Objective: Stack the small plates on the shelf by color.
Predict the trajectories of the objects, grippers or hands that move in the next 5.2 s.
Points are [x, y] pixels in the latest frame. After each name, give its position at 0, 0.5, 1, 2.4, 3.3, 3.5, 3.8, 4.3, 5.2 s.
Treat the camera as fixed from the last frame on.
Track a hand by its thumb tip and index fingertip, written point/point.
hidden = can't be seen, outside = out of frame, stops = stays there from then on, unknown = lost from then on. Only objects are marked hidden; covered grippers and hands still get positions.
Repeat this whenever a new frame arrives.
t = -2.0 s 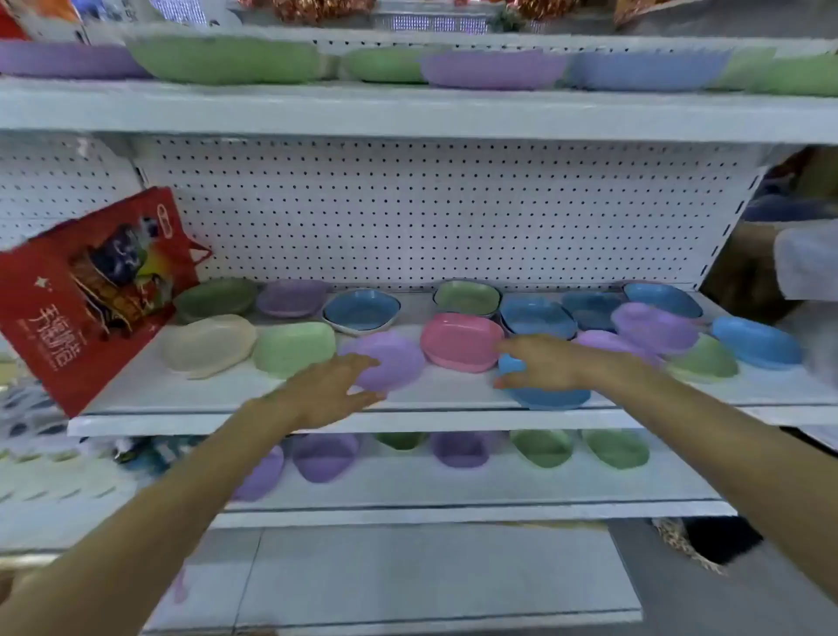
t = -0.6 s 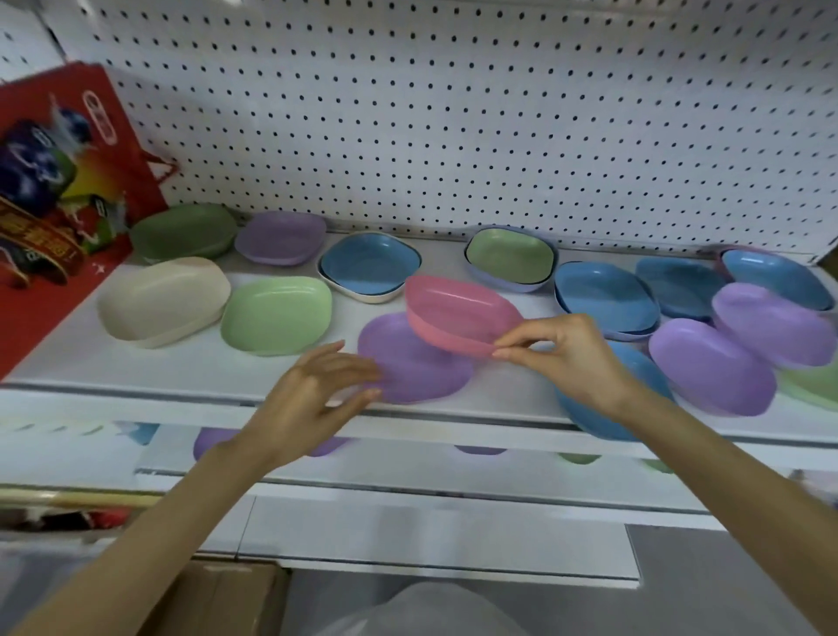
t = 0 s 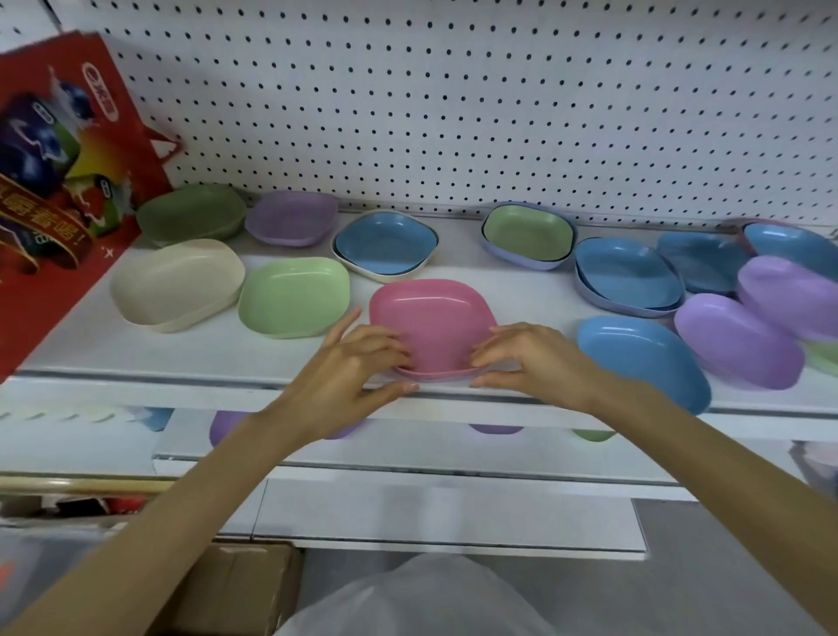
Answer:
pink plate: [432, 325] [424, 322] [359, 287] [423, 322] [386, 336] [386, 336] [386, 336] [411, 308] [438, 320]
small blue plate: [643, 361] [643, 361] [643, 361] [640, 362] [406, 303] [393, 315] [495, 276] [524, 311] [565, 321]
left hand: [414, 382]/[410, 360] [409, 344]/[411, 346] [357, 316]/[357, 306] [445, 382]/[446, 348] [298, 311]/[312, 299] [298, 323]/[316, 311] [382, 336]/[394, 317] [463, 368]/[462, 339] [590, 358]/[548, 373]
right hand: [472, 382]/[463, 365] [466, 362]/[463, 359] [463, 319]/[461, 292] [651, 432]/[635, 394] [412, 326]/[416, 330] [396, 335]/[407, 340] [502, 310]/[499, 309] [528, 360]/[519, 354] [655, 315]/[648, 312]

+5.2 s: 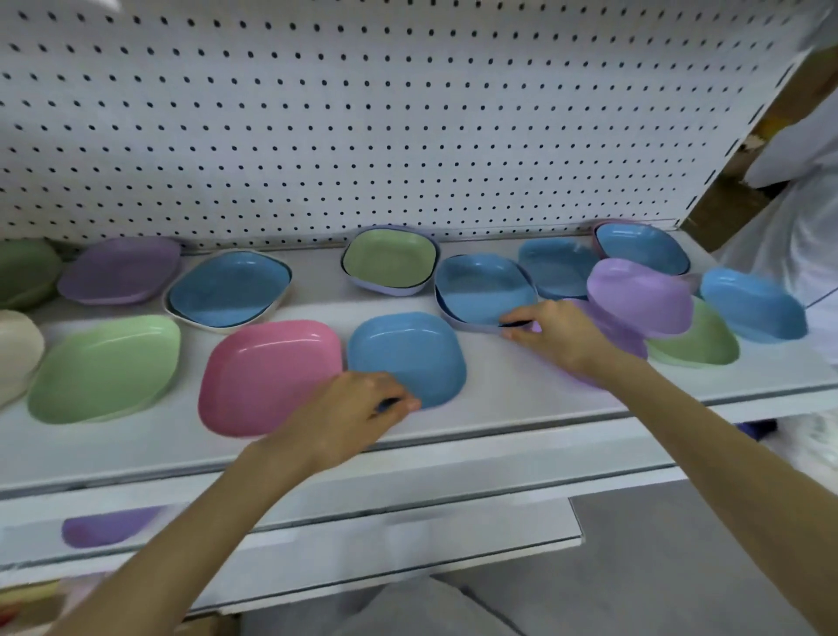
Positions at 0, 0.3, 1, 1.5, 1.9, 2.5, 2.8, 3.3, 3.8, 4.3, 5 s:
small blue plate: [406, 358] [410, 359] [424, 404] hidden hidden hidden hidden hidden hidden hidden hidden
small blue plate: [484, 287] [489, 295] [423, 357] [410, 360] [410, 361] [414, 377] [414, 377] [414, 377] [414, 377] [414, 377] hidden
lavender-blue plate: [474, 325] [474, 325] [474, 325] [474, 325] [474, 325] [474, 325] [496, 299] [515, 294] [409, 281] [276, 380] [276, 373]
small purple plate: [613, 341] [613, 341] [613, 341] [613, 341] [613, 341] [586, 342] [593, 340] [609, 320] [542, 281] [418, 362] [409, 361]
left hand: [421, 399]/[398, 414] [416, 413]/[413, 410] [385, 375]/[373, 359] [421, 411]/[411, 368] [417, 418]/[414, 378] [512, 339]/[495, 325] [500, 338]/[495, 340] [514, 309]/[520, 310] [403, 284]/[429, 274] [275, 420]/[285, 410] [327, 411]/[327, 374]
right hand: [506, 332]/[503, 328] [507, 334]/[499, 333] [451, 384]/[438, 378] [452, 407]/[439, 379] [463, 392]/[444, 365] [588, 396]/[577, 377] [593, 382]/[586, 385] [636, 333]/[635, 350] [576, 299]/[570, 290] [456, 389]/[444, 386] [421, 419]/[397, 381]

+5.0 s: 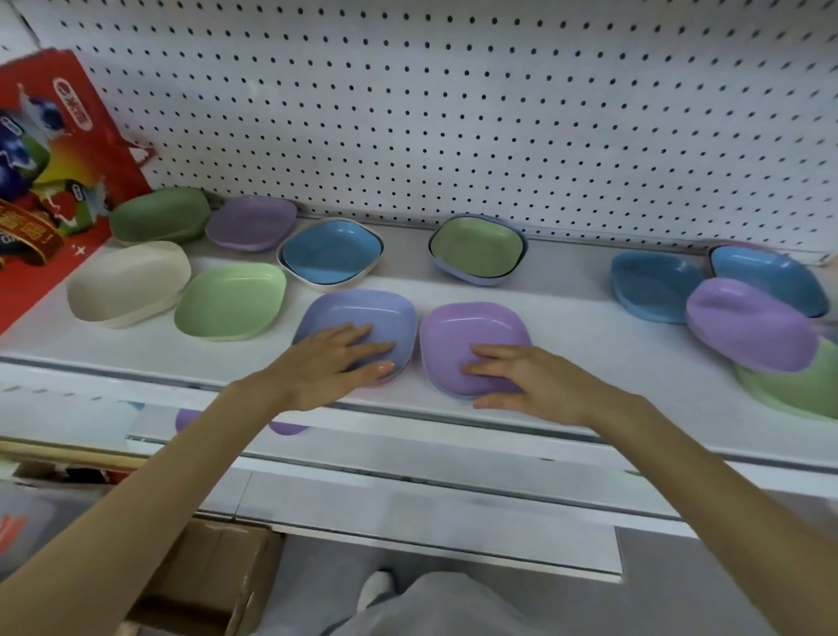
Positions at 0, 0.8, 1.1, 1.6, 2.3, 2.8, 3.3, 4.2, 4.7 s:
lavender-blue plate: [356, 330] [446, 338] stops
small purple plate: [474, 345] [618, 345] [622, 340] [622, 340] [622, 340] [622, 340] hidden hidden hidden
small purple plate: [750, 324] [750, 324] [750, 324] [748, 318] [691, 283] [600, 313] [600, 344] [614, 386] hidden
small green plate: [477, 247] [477, 247] [477, 247] [481, 244] [489, 248] [490, 239] [541, 263] [590, 337] [585, 343]
left hand: [392, 372]/[397, 342] [468, 277]/[464, 281] [488, 250]/[470, 266] [476, 278]/[479, 279] [478, 272]/[488, 269] [488, 241]/[508, 235] [540, 271]/[554, 267] [610, 367]/[583, 368] [589, 394]/[590, 357]
right hand: [474, 402]/[459, 363] [608, 357]/[598, 334] [715, 342]/[713, 325] [724, 348]/[725, 348] [703, 302]/[702, 305] [608, 348]/[599, 347] [611, 377]/[601, 368] [636, 376]/[630, 376] [633, 395]/[618, 375]

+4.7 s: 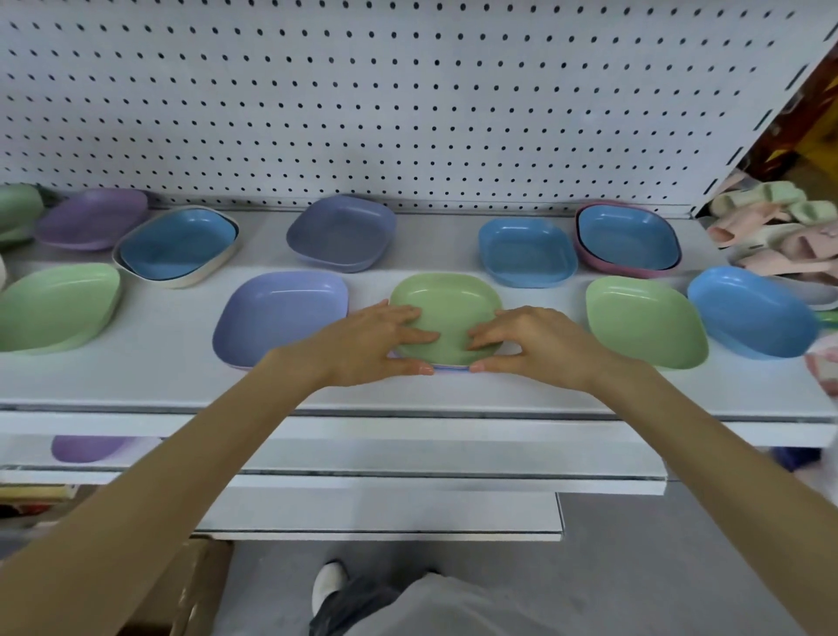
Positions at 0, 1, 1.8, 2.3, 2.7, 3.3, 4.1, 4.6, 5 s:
lavender-blue plate: [342, 232] [342, 232] [342, 215] [301, 280] [289, 308] [285, 313] [270, 307] [316, 276] [341, 248]
small blue plate: [526, 250] [525, 247] [478, 222] [421, 260] [420, 290] [428, 312] [439, 314] [454, 288] [466, 255]
left hand: [430, 368]/[441, 330] [316, 228]/[323, 245] [319, 207]/[295, 245] [279, 263]/[280, 306] [271, 324]/[267, 350] [270, 339]/[255, 353] [288, 369]/[332, 327] [334, 330]/[358, 293] [387, 270]/[376, 266]
right hand: [471, 364]/[465, 346] [534, 283]/[532, 283] [493, 216]/[490, 217] [436, 265]/[434, 269] [428, 324]/[424, 331] [446, 328]/[437, 320] [426, 370]/[423, 327] [446, 336]/[440, 309] [492, 286]/[491, 272]

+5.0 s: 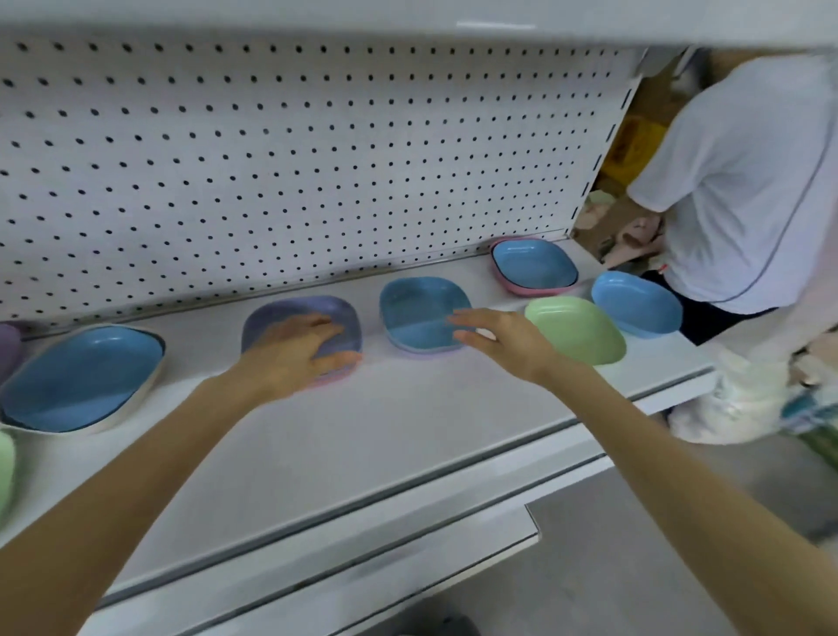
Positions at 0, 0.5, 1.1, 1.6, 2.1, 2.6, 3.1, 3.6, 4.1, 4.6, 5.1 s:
lavender-blue plate: [301, 334] [318, 337] stops
small blue plate: [424, 312] [443, 298] [443, 298] [443, 298] [443, 298] [443, 298] hidden hidden hidden hidden hidden
small green plate: [576, 329] [576, 329] [554, 330] [556, 358] [564, 278] [448, 309] [439, 345] hidden hidden hidden hidden
small blue plate: [534, 262] [534, 262] [536, 259] [539, 268] [570, 242] [557, 250] [442, 305] [435, 306] [455, 305] stops
pink plate: [525, 291] [525, 291] [525, 291] [525, 291] [525, 291] [525, 291] [525, 291] [525, 291] [525, 291] [551, 266] [589, 250]
small blue plate: [636, 303] [636, 303] [636, 303] [636, 303] [636, 303] [636, 303] [636, 303] [636, 303] [636, 303] [640, 299] [639, 265]
left hand: [364, 346]/[338, 342] [557, 340]/[546, 340] [599, 367]/[564, 373] [618, 398]/[587, 393] [587, 311]/[577, 316] [472, 324]/[432, 344] [388, 283]/[370, 282] [427, 321]/[405, 293] [493, 277]/[471, 264] [569, 298]/[570, 302] [595, 265]/[605, 261]
right hand: [459, 335]/[450, 322] [594, 321]/[586, 318] [555, 291]/[556, 300] [562, 292]/[551, 293] [592, 249]/[593, 240] [577, 265]/[577, 254] [458, 328]/[445, 321] [446, 336]/[437, 308] [528, 295]/[514, 270] [651, 326]/[641, 316] [667, 267]/[662, 269]

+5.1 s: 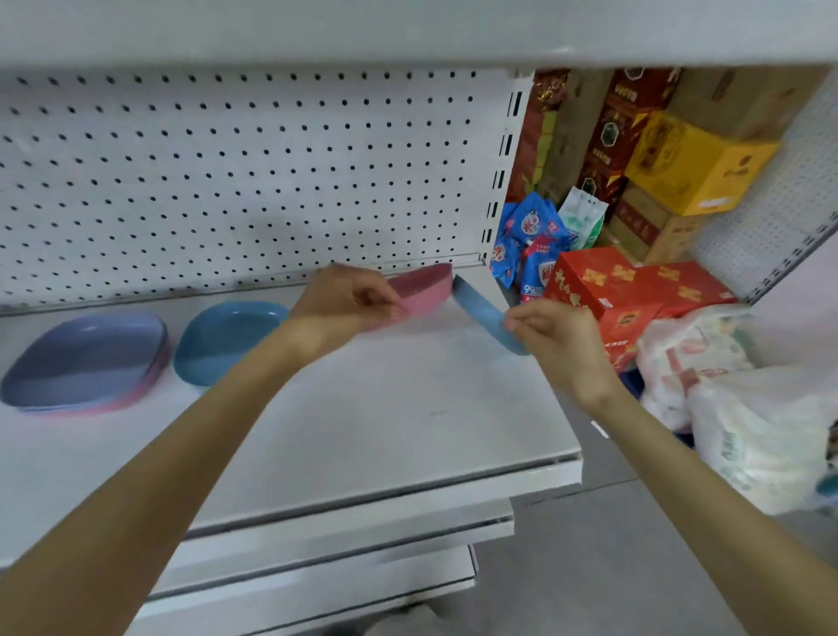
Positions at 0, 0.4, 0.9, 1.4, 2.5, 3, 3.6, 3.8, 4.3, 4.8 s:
pink plate: [409, 294] [101, 289] [60, 359] [84, 357] [74, 373] stops
small blue plate: [488, 315] [287, 322] [224, 342] [232, 339] [241, 361] stops
small green plate: outside outside outside outside outside outside outside outside [55, 339] [215, 334]
small blue plate: outside outside outside outside outside outside outside [75, 342] [238, 337] [276, 282]
left hand: [398, 315]/[400, 313] [94, 326]/[89, 320] [11, 378]/[76, 356] [88, 389]/[120, 366] outside outside outside outside outside [162, 369]/[170, 377]
right hand: [510, 323]/[504, 325] [321, 336]/[310, 339] [227, 372]/[246, 373] [193, 388]/[206, 360] outside outside outside outside [218, 370]/[204, 360] [273, 309]/[263, 299]

